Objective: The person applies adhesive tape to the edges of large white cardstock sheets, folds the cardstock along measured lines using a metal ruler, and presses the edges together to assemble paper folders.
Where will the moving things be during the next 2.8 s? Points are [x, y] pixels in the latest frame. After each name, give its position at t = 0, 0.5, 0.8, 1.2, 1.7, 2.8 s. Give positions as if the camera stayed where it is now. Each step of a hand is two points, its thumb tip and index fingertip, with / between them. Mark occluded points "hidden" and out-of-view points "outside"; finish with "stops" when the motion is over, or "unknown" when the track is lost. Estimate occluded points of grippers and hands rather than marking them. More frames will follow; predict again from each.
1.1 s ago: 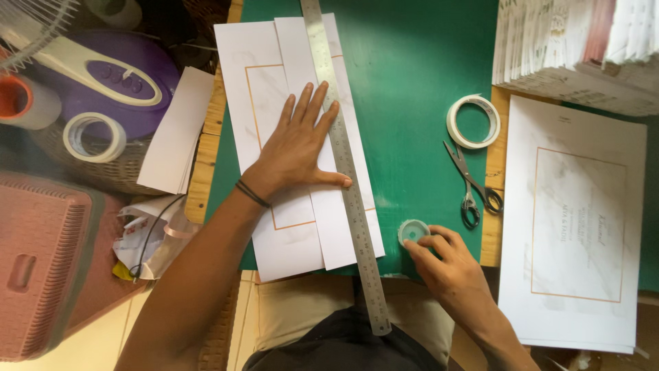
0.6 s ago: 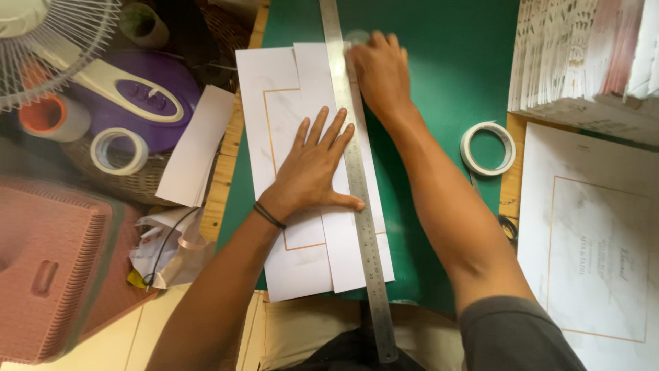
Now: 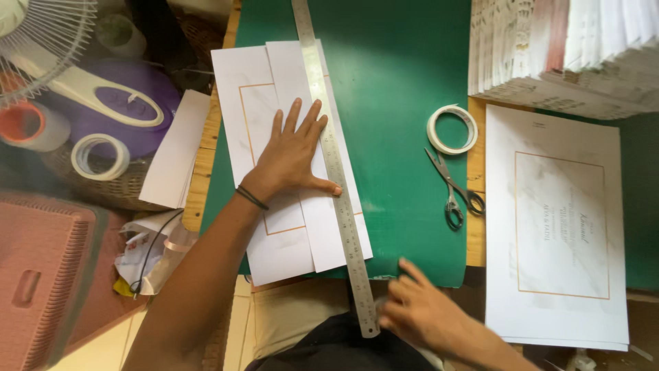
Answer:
folded white cardstock with gold border: [290, 162] [279, 164] [364, 262] [333, 216] [301, 178] [299, 172]
long metal ruler: [333, 163] [364, 158] [373, 152] [373, 152] [355, 151] [337, 164]
small clear round plastic lid: [371, 120] [425, 198] stops
left hand: [339, 201]/[321, 119] [337, 270]/[343, 209] outside/[524, 303] [276, 74]/[255, 48] [306, 96]/[285, 57] [320, 101]/[302, 60]
right hand: [386, 302]/[383, 302] [363, 300]/[368, 296] [433, 257]/[408, 232] [391, 275]/[388, 231] [393, 288]/[383, 237] [359, 278]/[368, 243]

